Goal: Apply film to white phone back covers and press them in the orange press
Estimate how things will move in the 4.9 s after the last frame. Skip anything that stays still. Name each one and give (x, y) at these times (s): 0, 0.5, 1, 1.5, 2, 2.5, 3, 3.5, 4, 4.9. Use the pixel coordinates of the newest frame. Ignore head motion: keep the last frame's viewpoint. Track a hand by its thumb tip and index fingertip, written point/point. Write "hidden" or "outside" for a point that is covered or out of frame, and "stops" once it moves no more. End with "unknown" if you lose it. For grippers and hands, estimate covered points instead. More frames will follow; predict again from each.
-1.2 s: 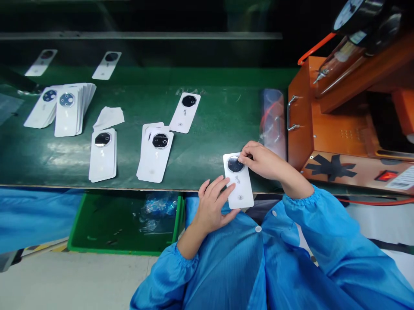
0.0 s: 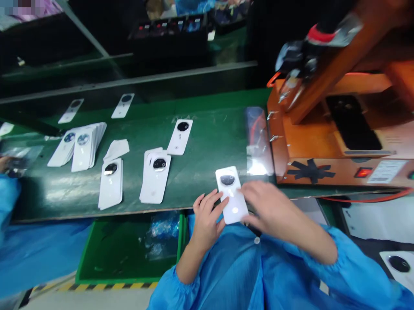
white phone back cover: (232, 195) (373, 195) (366, 136) (349, 138) (350, 141) (348, 141) (348, 141) hidden hidden hidden
white phone back cover: hidden hidden hidden (318, 246) (321, 238) (336, 240) (350, 241) outside outside (392, 269)
left hand: (224, 214)/(228, 201) (355, 160)/(347, 134) (382, 101)/(375, 106) (300, 240)/(285, 247) (300, 226)/(293, 236) (301, 207)/(294, 212) (325, 232)/(326, 234) (298, 248)/(308, 245) (253, 195)/(258, 184) (227, 191)/(228, 183)
right hand: (239, 211)/(233, 194) outside (383, 156)/(366, 146) (372, 147)/(354, 141) (351, 153)/(350, 142) (402, 201)/(408, 182) (355, 250)/(339, 228) outside unknown

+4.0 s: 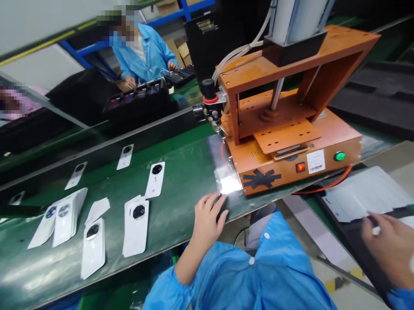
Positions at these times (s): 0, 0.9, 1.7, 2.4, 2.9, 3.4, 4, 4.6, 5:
white phone back cover: (407, 253) (397, 246) stops
white phone back cover: (125, 157) (125, 157) (125, 157) (125, 157) (136, 144) (141, 142) (185, 221) (190, 218) (190, 219)
clear film piece: hidden hidden (204, 205) (212, 212) (211, 209) (210, 206) (195, 199) (190, 204) (191, 204)
left hand: (225, 213)/(226, 201) (201, 216)/(201, 208) (206, 211)/(207, 208) (220, 232)/(211, 189) (143, 146)/(138, 145) (140, 147)/(139, 146) (206, 239)/(191, 221) (217, 238)/(207, 222) (217, 238)/(207, 222)

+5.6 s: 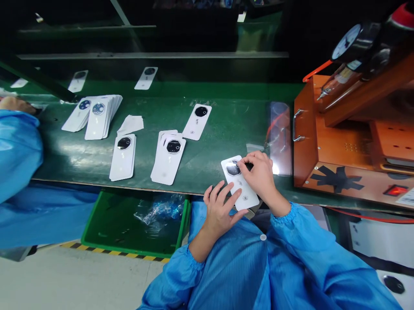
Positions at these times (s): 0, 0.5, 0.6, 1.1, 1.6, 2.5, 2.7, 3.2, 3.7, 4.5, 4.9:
white phone back cover: hidden hidden hidden hidden hidden hidden hidden hidden outside (311, 233) (311, 234)
white phone back cover: (239, 183) (243, 183) (245, 187) outside outside outside outside outside outside outside outside
left hand: (247, 210)/(241, 192) (235, 204)/(240, 193) (235, 203)/(243, 196) (361, 199)/(357, 192) (385, 183)/(364, 178) outside/(411, 158) outside unknown
right hand: (241, 162)/(240, 164) (248, 207)/(241, 192) (250, 219)/(243, 206) outside outside outside outside outside outside outside/(409, 154) (405, 164)/(391, 158)

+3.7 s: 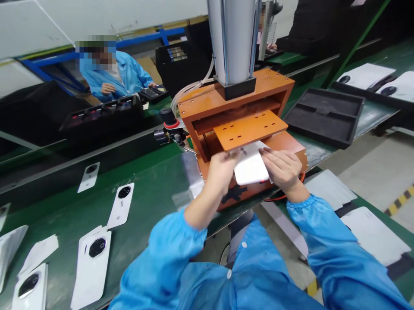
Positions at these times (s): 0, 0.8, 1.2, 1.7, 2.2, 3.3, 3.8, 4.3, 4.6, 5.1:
white phone back cover: (250, 165) (235, 244) (236, 244) (238, 249) (243, 233) (263, 241) (354, 240) (333, 232) stops
white phone back cover: (264, 150) (240, 153) (241, 155) (245, 157) (243, 157) (247, 161) hidden hidden hidden hidden
left hand: (243, 152)/(240, 158) (227, 245)/(222, 261) (230, 244)/(227, 259) (234, 251)/(226, 266) (235, 239)/(233, 248) (254, 247)/(260, 244) (213, 253)/(219, 248) (196, 248)/(191, 229) (178, 230)/(179, 218) (180, 207)/(179, 204)
right hand: (263, 162)/(255, 157) (248, 157)/(242, 156) (246, 162)/(242, 160) (232, 139)/(230, 135) (235, 145)/(236, 139) (276, 246)/(270, 234) (368, 240)/(375, 251) (272, 224)/(269, 223) (200, 239)/(196, 238) (177, 205)/(179, 203)

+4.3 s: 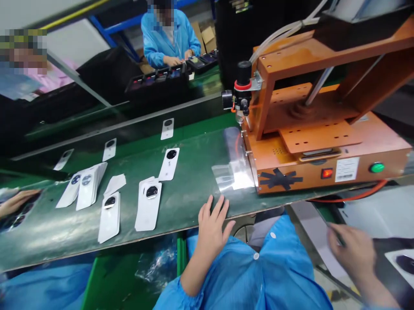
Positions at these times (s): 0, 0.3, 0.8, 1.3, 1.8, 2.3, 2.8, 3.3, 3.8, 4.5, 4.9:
white phone back cover: (168, 129) (168, 129) (168, 129) (168, 129) (175, 119) (179, 120) (207, 203) (212, 203) (211, 202) (211, 201) (207, 203)
clear film piece: hidden hidden (215, 172) hidden hidden hidden (218, 182) (207, 190) (207, 190) (208, 191) hidden
left hand: (229, 222)/(228, 204) (218, 201)/(219, 190) (219, 181)/(218, 177) (227, 194)/(223, 172) (183, 124)/(178, 122) (180, 123)/(176, 123) (214, 222)/(207, 205) (228, 229)/(218, 210) stops
right hand: (315, 228)/(312, 225) (239, 215)/(236, 214) (218, 178)/(219, 177) (232, 204)/(227, 202) (239, 205)/(231, 208) (239, 203)/(232, 205) (216, 182)/(218, 186) (210, 183)/(211, 186) (209, 184)/(210, 188) (211, 183)/(211, 186) (215, 188)/(212, 180)

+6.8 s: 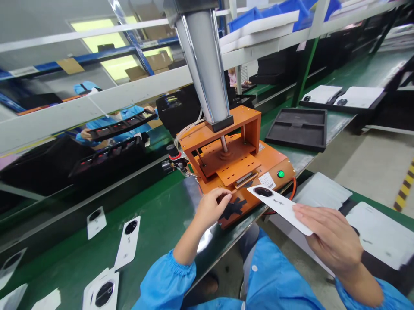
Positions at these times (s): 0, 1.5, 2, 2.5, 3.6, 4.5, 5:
white phone back cover: hidden (241, 164) (247, 209) (247, 260) (247, 245) (256, 242) (359, 237)
white phone back cover: (279, 208) (258, 177) (237, 168) (235, 170) (233, 173) (240, 174) hidden
left hand: (230, 195)/(232, 197) (234, 156)/(231, 155) (244, 205)/(245, 212) (240, 261)/(239, 282) (240, 257)/(243, 266) (249, 248)/(255, 245) (272, 285)/(277, 278)
right hand: (306, 222)/(296, 217) (275, 190)/(264, 186) (244, 173)/(240, 173) (243, 172)/(237, 174) (243, 178)/(236, 172) (284, 234)/(278, 220) (373, 229)/(379, 240)

